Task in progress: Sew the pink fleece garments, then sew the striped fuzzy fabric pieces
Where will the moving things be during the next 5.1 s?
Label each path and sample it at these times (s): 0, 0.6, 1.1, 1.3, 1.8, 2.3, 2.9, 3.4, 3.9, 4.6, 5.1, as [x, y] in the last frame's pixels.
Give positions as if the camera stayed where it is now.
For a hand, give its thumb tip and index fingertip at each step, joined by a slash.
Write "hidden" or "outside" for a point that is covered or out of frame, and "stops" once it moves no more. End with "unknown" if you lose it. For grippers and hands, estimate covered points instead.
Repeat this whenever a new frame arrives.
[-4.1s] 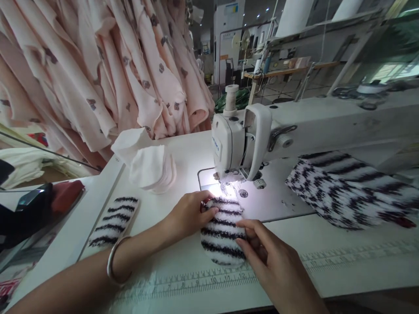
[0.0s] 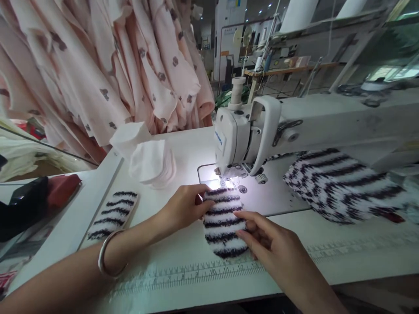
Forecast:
black-and-white striped fuzzy fabric piece: [224, 222] [221, 232] [217, 228] [218, 229] [223, 223] [222, 213] [221, 212] [222, 210] [220, 200] [209, 181] [207, 181]
left hand: [214, 204]/[213, 204] [214, 203]/[213, 204] [213, 202]/[212, 203] [213, 201]/[212, 200] [217, 215]/[230, 201] [215, 203]/[227, 194] [211, 217]/[212, 219] [218, 220]/[223, 220] [218, 217]/[225, 219] [214, 196]/[222, 195] [212, 202]/[220, 195]
right hand: [239, 230]/[234, 218] [241, 240]/[229, 218] unknown

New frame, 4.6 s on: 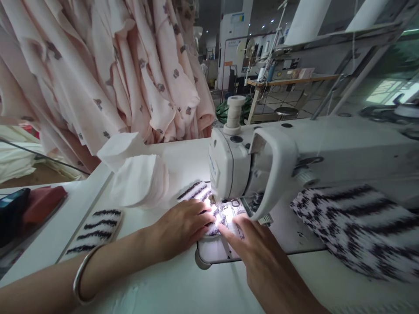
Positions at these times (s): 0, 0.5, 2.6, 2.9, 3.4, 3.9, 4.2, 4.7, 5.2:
black-and-white striped fuzzy fabric piece: [202, 206] [200, 205] [187, 239] [187, 221] [191, 213] [188, 215] [197, 221] [196, 214] [197, 214]
left hand: [206, 227]/[216, 224] [204, 233]/[214, 224] [206, 239]/[199, 248] [204, 230]/[204, 233] [198, 235]/[207, 217] [221, 221]/[220, 228] [205, 206]/[204, 213] [210, 214]/[208, 220] [203, 217]/[203, 223]
right hand: [250, 245]/[219, 228] [258, 249]/[219, 226] [232, 253]/[221, 212] [221, 210]/[210, 220] [223, 212]/[222, 218] [213, 249]/[209, 255] [244, 244]/[215, 212] [239, 240]/[217, 220] [236, 239]/[216, 214]

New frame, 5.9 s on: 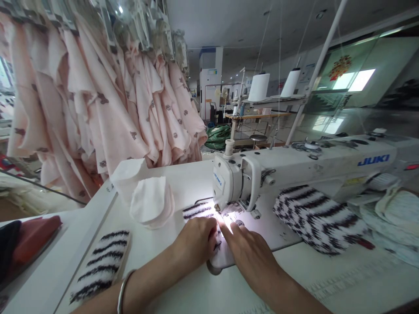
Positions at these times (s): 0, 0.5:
left hand: [211, 231]/[212, 239] [198, 222]/[200, 229]

